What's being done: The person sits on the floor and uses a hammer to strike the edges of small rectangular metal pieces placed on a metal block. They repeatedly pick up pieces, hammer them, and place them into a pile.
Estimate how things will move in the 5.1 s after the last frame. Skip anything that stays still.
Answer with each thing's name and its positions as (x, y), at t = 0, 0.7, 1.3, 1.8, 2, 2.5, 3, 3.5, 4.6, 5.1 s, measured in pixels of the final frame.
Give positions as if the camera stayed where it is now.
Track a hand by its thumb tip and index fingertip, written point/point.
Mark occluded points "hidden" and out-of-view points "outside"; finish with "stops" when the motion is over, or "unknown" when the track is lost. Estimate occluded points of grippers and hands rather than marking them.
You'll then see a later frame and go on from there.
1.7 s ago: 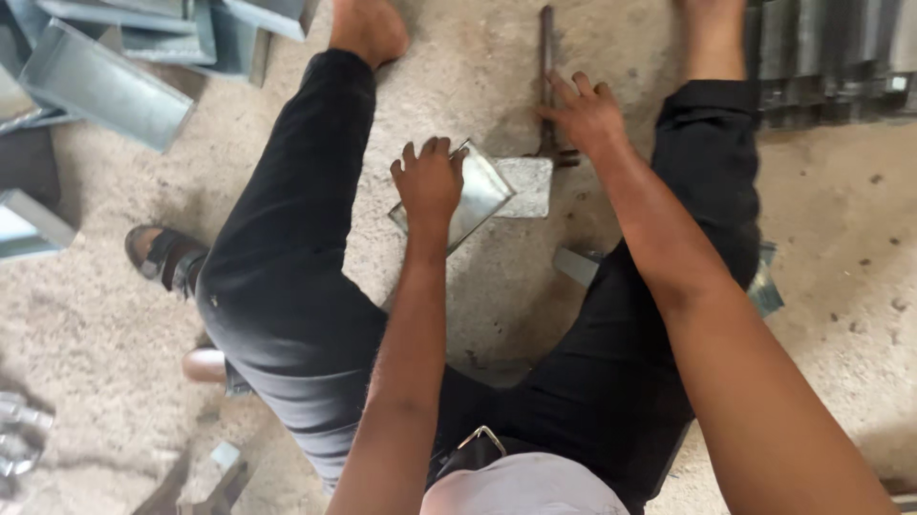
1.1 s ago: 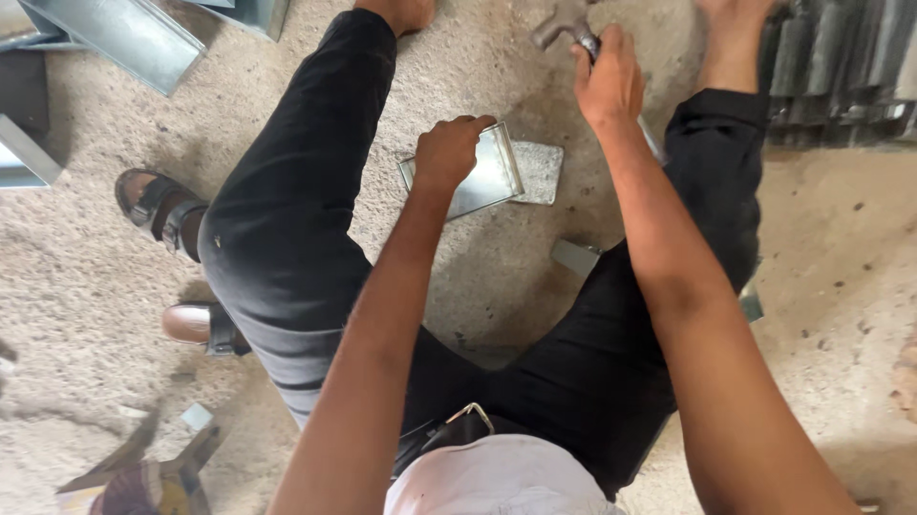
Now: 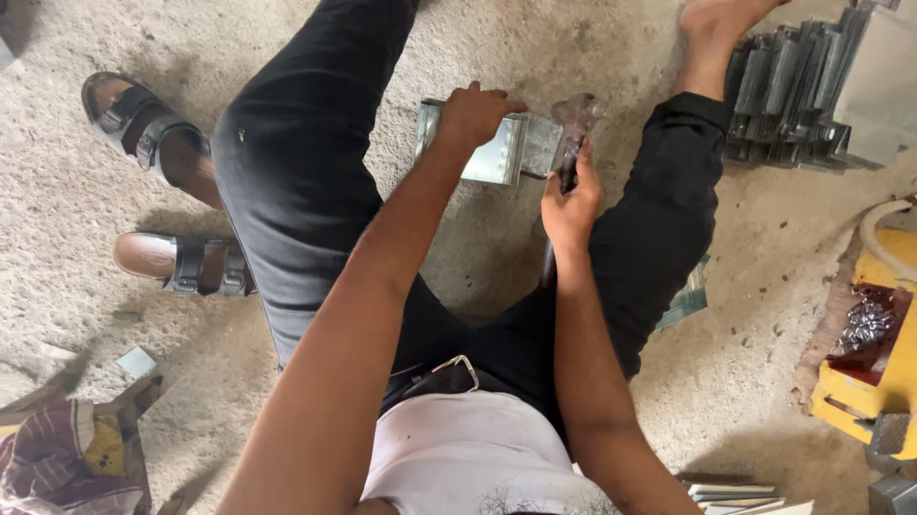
ball-peen hammer: (565, 169) (594, 147) (586, 188) (565, 161) (563, 162) (548, 157) (564, 210) (594, 189) (669, 231) (567, 221)
rectangular sheet-metal tray: (470, 142) (487, 95) (483, 104) (542, 120) (536, 125) (543, 120) (508, 134) (497, 89) (547, 99) (504, 104)
left hand: (491, 111)/(521, 106) (520, 95)/(521, 83) (514, 99)/(519, 81) (507, 132)/(509, 100) (506, 134)/(507, 107) (502, 129)/(504, 101) (485, 103)/(503, 69) (517, 128)/(514, 115) (497, 83)/(504, 102) (531, 100)/(518, 102)
right hand: (550, 178)/(575, 141) (591, 136)/(629, 88) (572, 188)/(600, 150) (551, 180)/(584, 131) (544, 171)/(576, 125) (539, 173)/(562, 124) (555, 202)/(576, 175) (579, 199)/(624, 171) (617, 256)/(650, 234) (559, 218)/(586, 186)

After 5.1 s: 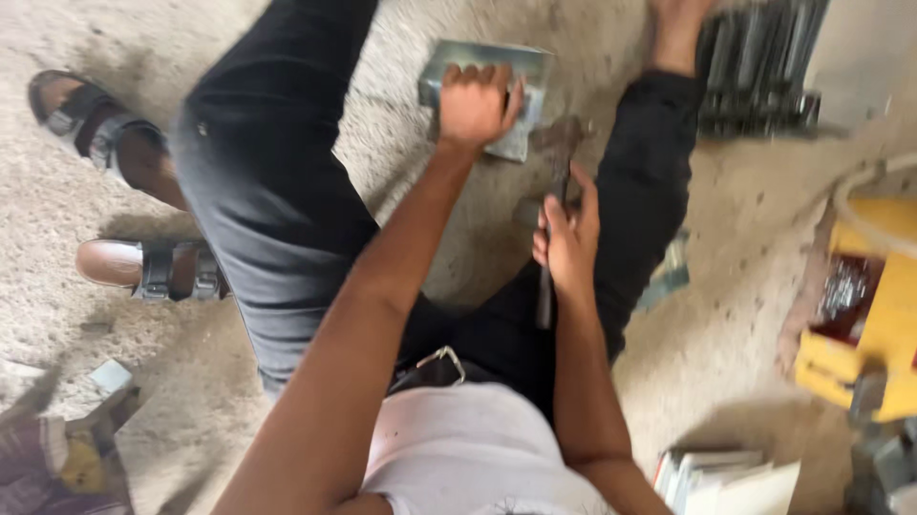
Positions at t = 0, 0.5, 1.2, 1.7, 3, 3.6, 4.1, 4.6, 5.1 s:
ball-peen hammer: (556, 200) (539, 189) (532, 173) (514, 151) (500, 149) (505, 152) (559, 195) (590, 144) (540, 168)
rectangular sheet-metal tray: (484, 83) (460, 89) (530, 36) (518, 51) (514, 55) (506, 68) (437, 85) (457, 118) (464, 107)
left hand: (511, 76)/(498, 80) (415, 46)/(383, 22) (562, 47)/(571, 16) (573, 47)/(565, 35) (575, 65)/(563, 45) (525, 93)/(554, 48) (496, 87)/(524, 49) (472, 92)/(496, 80) (491, 82)/(507, 67)
right hand: (547, 198)/(573, 163) (526, 187)/(549, 158) (517, 171)/(546, 144) (511, 130)/(515, 120) (488, 146)/(494, 135) (498, 144)/(503, 140) (551, 185)/(552, 179) (574, 167)/(578, 144) (535, 162)/(531, 170)

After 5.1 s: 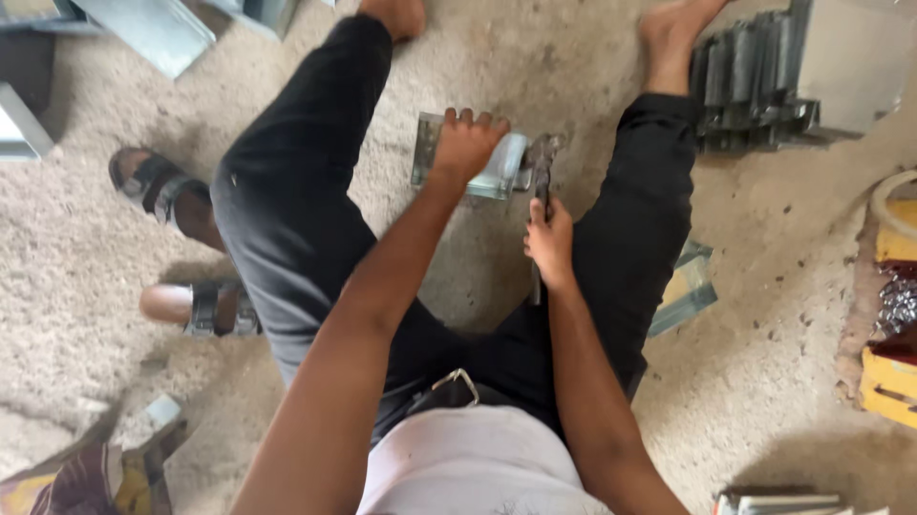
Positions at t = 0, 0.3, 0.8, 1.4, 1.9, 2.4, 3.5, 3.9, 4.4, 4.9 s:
ball-peen hammer: (540, 203) (635, 164) (570, 178) (539, 171) (522, 180) (598, 153) (564, 195) (552, 191) (563, 201) (549, 241)
rectangular sheet-metal tray: (467, 156) (487, 140) (481, 140) (523, 134) (525, 131) (481, 152) (467, 156) (456, 137) (461, 146) (523, 130)
left hand: (489, 132)/(502, 119) (505, 135)/(514, 115) (503, 131)/(509, 119) (490, 158)/(486, 127) (493, 160)/(486, 124) (495, 144)/(498, 124) (486, 133)/(487, 106) (503, 177)/(489, 159) (507, 117)/(485, 130) (482, 121)/(489, 131)
right hand: (534, 198)/(532, 206) (614, 185)/(621, 158) (565, 180)/(568, 159) (522, 202)/(550, 163) (513, 195)/(526, 159) (585, 193)/(611, 158) (557, 200)/(568, 185) (541, 203)/(556, 182) (545, 216)/(565, 196) (547, 260)/(568, 229)

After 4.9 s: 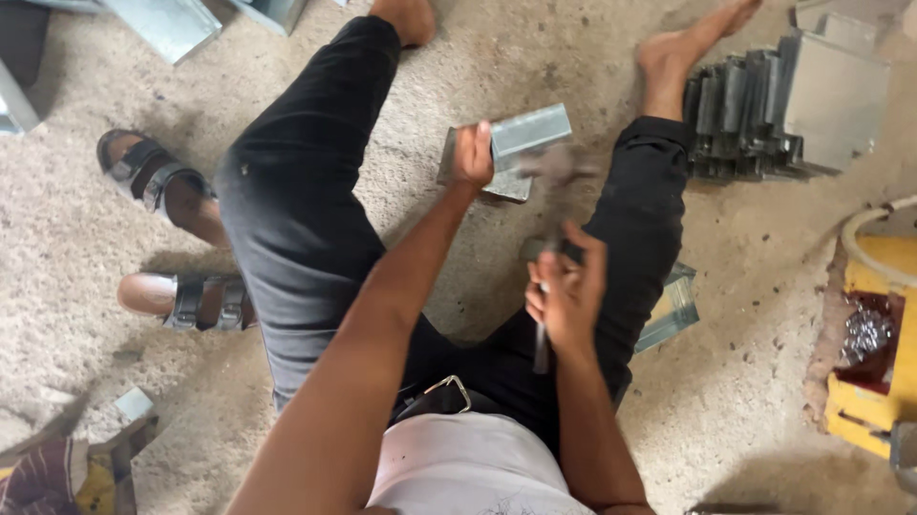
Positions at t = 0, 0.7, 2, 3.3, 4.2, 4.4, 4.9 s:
ball-peen hammer: (552, 240) (533, 213) (573, 183) (546, 190) (522, 198) (512, 201) (504, 171)
rectangular sheet-metal tray: (527, 133) (527, 136) (467, 150) (459, 153) (491, 86) (499, 94) (499, 96)
left hand: (488, 120)/(494, 132) (487, 130)/(492, 148) (448, 130)/(456, 86) (435, 142)/(432, 109) (475, 93)/(518, 56) (510, 109)/(536, 71) (533, 100)/(539, 78)
right hand: (549, 259)/(570, 230) (537, 233)/(554, 211) (558, 201)/(575, 186) (540, 190)/(553, 181) (519, 204)/(519, 198) (511, 203)/(505, 208) (499, 165)/(503, 174)

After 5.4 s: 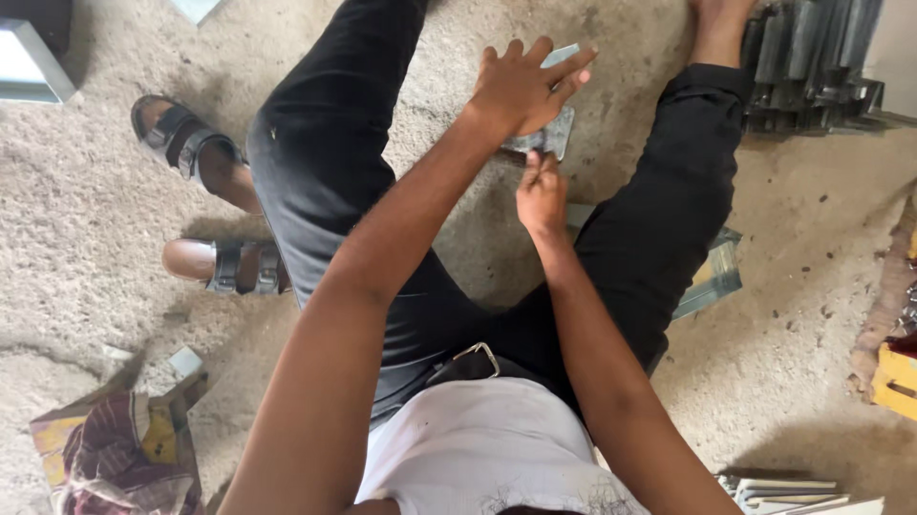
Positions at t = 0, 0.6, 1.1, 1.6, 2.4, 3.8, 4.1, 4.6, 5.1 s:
ball-peen hammer: (537, 150) (524, 161) (526, 170) (558, 194) (584, 204) (560, 174) (560, 174) (560, 174) (586, 158)
rectangular sheet-metal tray: (539, 74) (530, 85) (534, 89) (475, 69) hidden hidden hidden hidden hidden
rectangular sheet-metal tray: (706, 276) (706, 276) (706, 276) (706, 276) (706, 276) (676, 271) (743, 196) (484, 89) (473, 127)
left hand: (576, 86)/(585, 53) (575, 94)/(578, 61) (542, 127)/(579, 61) (453, 47)/outside (429, 39)/(417, 13) (458, 111)/(460, 97) (499, 92)/(498, 87) (473, 72)/(472, 50) (465, 106)/(495, 76)
right hand: (532, 153)/(537, 162) (517, 159)/(524, 170) (518, 159)/(525, 170) (551, 182)/(550, 202) (572, 199)/(572, 201) (706, 296)/(718, 285) (766, 236)/(782, 215) (563, 124)/(583, 85) (569, 154)/(588, 131)

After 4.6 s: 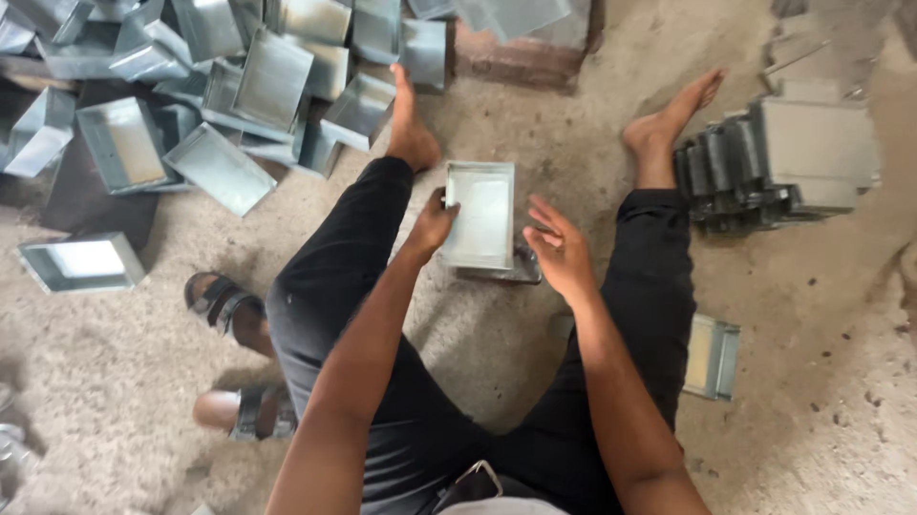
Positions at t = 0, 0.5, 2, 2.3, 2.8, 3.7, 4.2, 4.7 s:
ball-peen hammer: (545, 279) (562, 257) (580, 237) (557, 246) (570, 257) (509, 248) (546, 249) (557, 274)
rectangular sheet-metal tray: (479, 215) (475, 246) (485, 233) (485, 234) (489, 228) (556, 216) (526, 232) (495, 239)
left hand: (456, 202)/(456, 187) (456, 228)/(478, 203) (499, 217)/(499, 211) (499, 218)/(499, 210) (497, 213)/(499, 204) (505, 237)/(499, 216) (487, 236)/(475, 211) (468, 235)/(466, 198)
right hand: (528, 230)/(538, 200) (548, 256)/(562, 235) (568, 259)/(589, 228) (553, 259)/(568, 226) (561, 269)/(577, 240) (513, 271)/(520, 235) (546, 267)/(557, 237) (548, 282)/(562, 256)

